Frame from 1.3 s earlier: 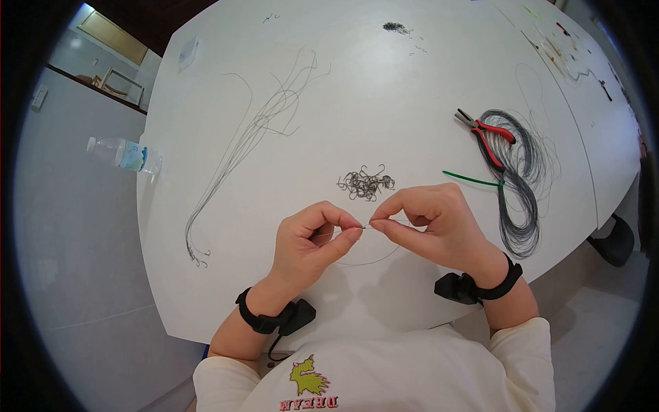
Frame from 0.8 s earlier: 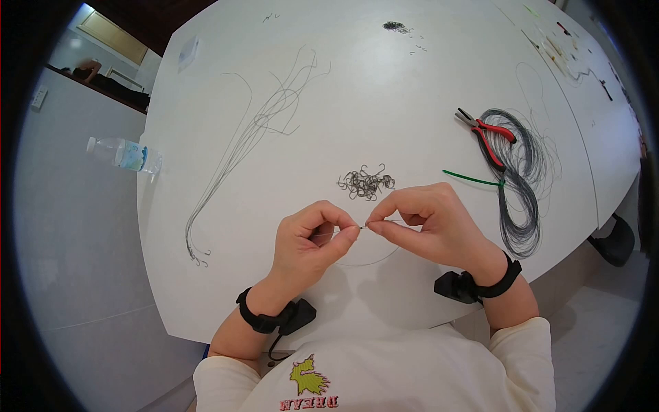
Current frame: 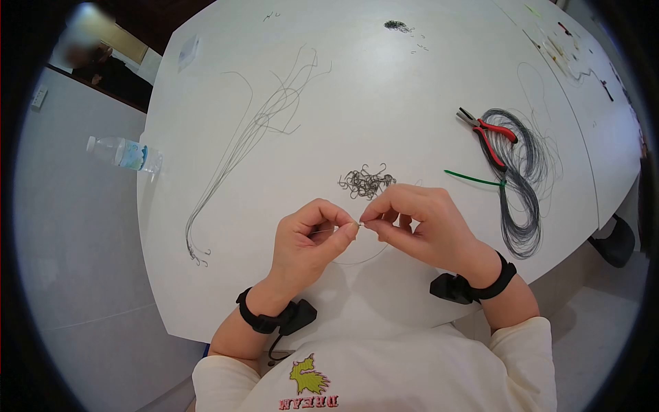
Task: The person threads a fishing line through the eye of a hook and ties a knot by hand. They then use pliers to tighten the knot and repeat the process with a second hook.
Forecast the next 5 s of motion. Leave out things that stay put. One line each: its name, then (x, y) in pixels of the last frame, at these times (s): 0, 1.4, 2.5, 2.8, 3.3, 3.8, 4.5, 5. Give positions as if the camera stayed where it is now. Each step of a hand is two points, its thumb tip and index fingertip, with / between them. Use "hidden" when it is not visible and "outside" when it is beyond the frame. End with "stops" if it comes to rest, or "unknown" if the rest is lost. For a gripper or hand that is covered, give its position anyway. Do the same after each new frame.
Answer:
small metal fishing hook: (359, 225) (347, 218) (352, 221) (348, 216) (356, 224) (361, 226) (348, 212) (364, 223)
single strand of gray fishing line: (364, 262) (359, 251) (357, 251) (354, 248) (365, 255) (368, 256) (355, 255) (365, 256)
left hand: (350, 228)/(344, 227) (341, 222)/(337, 220) (341, 225)/(336, 225) (342, 218)/(335, 221) (348, 226)/(347, 224) (349, 228)/(349, 228) (337, 218)/(337, 216) (350, 227)/(355, 225)
right hand: (376, 226)/(371, 219) (380, 227)/(381, 225) (365, 228)/(367, 226) (362, 233)/(366, 231) (378, 223)/(376, 222) (371, 218)/(373, 215) (364, 233)/(368, 231) (380, 213)/(383, 212)

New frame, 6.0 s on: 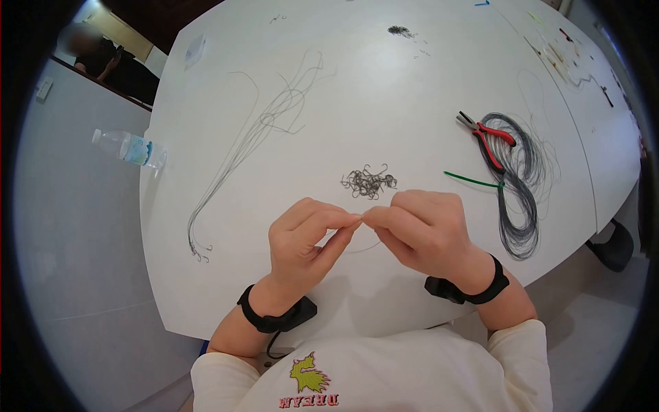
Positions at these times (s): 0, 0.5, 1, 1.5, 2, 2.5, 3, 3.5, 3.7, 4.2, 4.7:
small metal fishing hook: (361, 217) (361, 218) (356, 217) (353, 209) (356, 210) (363, 207) (358, 212) (355, 211) (354, 209) (351, 205) (364, 217)
left hand: (349, 222)/(354, 218) (351, 223)/(354, 221) (347, 220)/(345, 220) (342, 212)/(340, 210) (346, 213)/(344, 215) (348, 219)/(352, 204) (346, 218)/(347, 210) (344, 215)/(342, 214) (344, 212)/(339, 212) (341, 211)/(337, 210) (348, 220)/(349, 217)
right hand: (380, 219)/(384, 222) (370, 215)/(374, 214) (360, 225)/(366, 227) (361, 231)/(353, 210) (366, 212)/(364, 215) (371, 209)/(371, 212) (369, 212)/(369, 215) (365, 214)/(364, 216) (362, 213)/(362, 212) (361, 223)/(364, 219) (375, 210)/(375, 206)

